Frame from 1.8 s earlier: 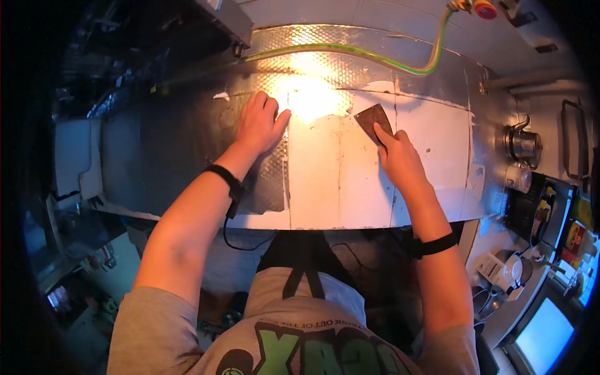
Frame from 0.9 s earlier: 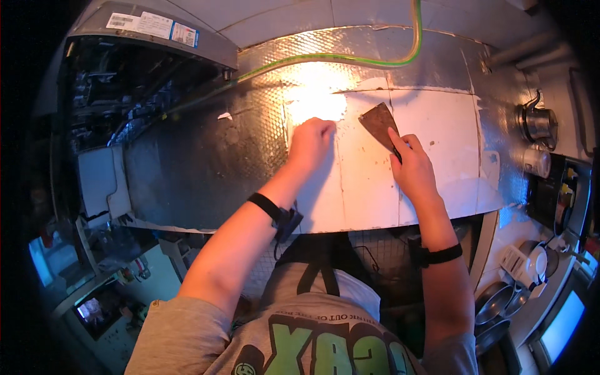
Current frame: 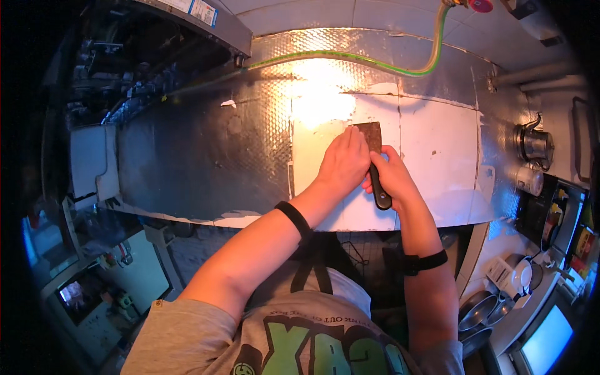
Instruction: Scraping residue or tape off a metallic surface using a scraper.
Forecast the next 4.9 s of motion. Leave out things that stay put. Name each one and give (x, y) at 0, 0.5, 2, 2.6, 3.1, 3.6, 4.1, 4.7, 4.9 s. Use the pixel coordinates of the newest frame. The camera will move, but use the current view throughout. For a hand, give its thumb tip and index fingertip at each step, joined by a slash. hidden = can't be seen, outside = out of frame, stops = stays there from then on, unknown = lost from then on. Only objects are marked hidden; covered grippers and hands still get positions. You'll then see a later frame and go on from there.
metal scraper with black handle: (373, 161) (375, 156) (369, 158) (368, 139) (376, 150) (374, 147) (377, 152) (380, 139) (378, 152)
left hand: (359, 154)/(359, 135) (362, 150)/(361, 133) (356, 143)/(357, 134) (355, 129)/(355, 119) (360, 139)/(362, 127) (366, 129)/(362, 128) (366, 138)/(364, 132) (367, 129)/(366, 120) (363, 140)/(366, 128)
right hand: (369, 155)/(370, 153) (374, 138)/(365, 133) (359, 136)/(355, 130) (353, 119)/(352, 122) (359, 129)/(365, 138) (361, 126)/(363, 128) (365, 128)/(366, 129) (365, 120)/(364, 122) (362, 130)/(367, 136)

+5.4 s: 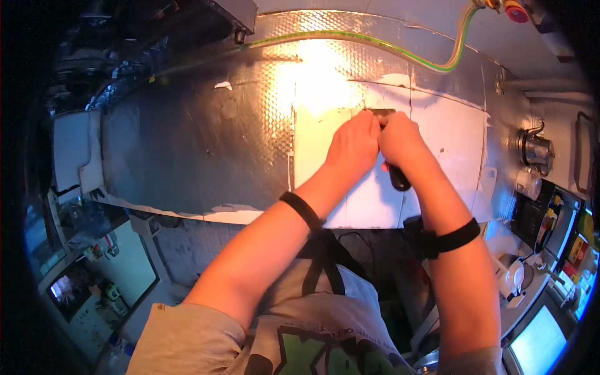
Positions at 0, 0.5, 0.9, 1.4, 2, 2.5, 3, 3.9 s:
metal scraper with black handle: (389, 146) (389, 133) (386, 133) (390, 136) (391, 132) (389, 132) (392, 136) (390, 113)
left hand: (375, 128)/(377, 116) (376, 124)/(375, 116) (373, 118)/(373, 108) (373, 122)/(376, 111) (373, 119)/(376, 102) (372, 121)/(376, 107) (375, 124)/(378, 110) (374, 105)/(375, 88)
right hand: (374, 120)/(381, 126) (375, 115)/(380, 125) (373, 109)/(378, 121) (380, 114)/(378, 116) (379, 110)/(377, 114) (377, 107)/(376, 106) (381, 111)/(379, 117) (374, 94)/(376, 99)

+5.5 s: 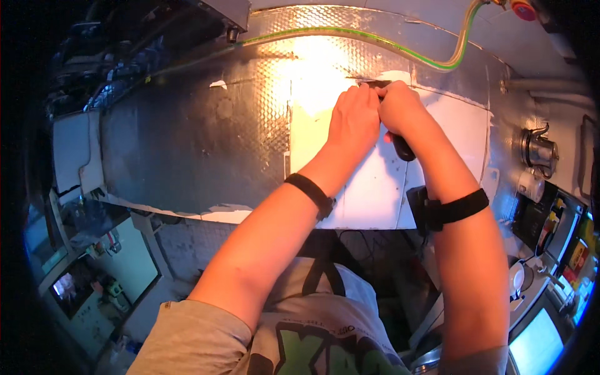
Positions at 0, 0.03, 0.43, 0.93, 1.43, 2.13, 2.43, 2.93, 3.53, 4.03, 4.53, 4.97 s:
metal scraper with black handle: (390, 117) (388, 118) (388, 122) (387, 125) (390, 134) (392, 122) (387, 112) (384, 137) (378, 140) stops
left hand: (372, 110)/(375, 92) (371, 109)/(374, 90) (370, 111)/(374, 92) (369, 109)/(372, 93) (352, 83)/(347, 78) (350, 123)/(346, 122) (339, 111)/(339, 108) (360, 133)/(369, 115) (364, 133)/(364, 116) stops
right hand: (373, 98)/(375, 101) (372, 96)/(374, 100) (370, 98)/(371, 101) (371, 98)/(375, 111) (393, 122)/(382, 112) (386, 129)/(383, 107) (380, 118)/(379, 97) (375, 139)/(375, 119) (371, 132)/(371, 127) (367, 125)/(367, 127) (364, 123)/(365, 125) (361, 122)/(364, 122)

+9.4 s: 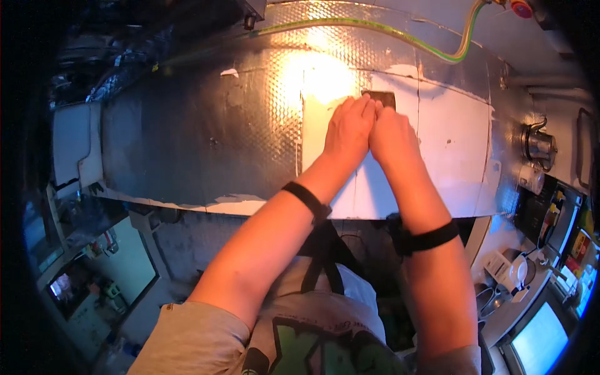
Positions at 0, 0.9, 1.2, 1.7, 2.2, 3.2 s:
metal scraper with black handle: (384, 124) (387, 128) (411, 131) (406, 126) (404, 125) hidden
left hand: (370, 118)/(372, 102) (368, 117)/(372, 105) (351, 94)/(349, 90) (356, 92)/(356, 93) (350, 85)/(350, 85) (354, 92)/(352, 91)
right hand: (379, 113)/(377, 122) (378, 117)/(378, 111) (395, 148)/(409, 111) (390, 156)/(409, 127) (387, 157)/(407, 127) unknown

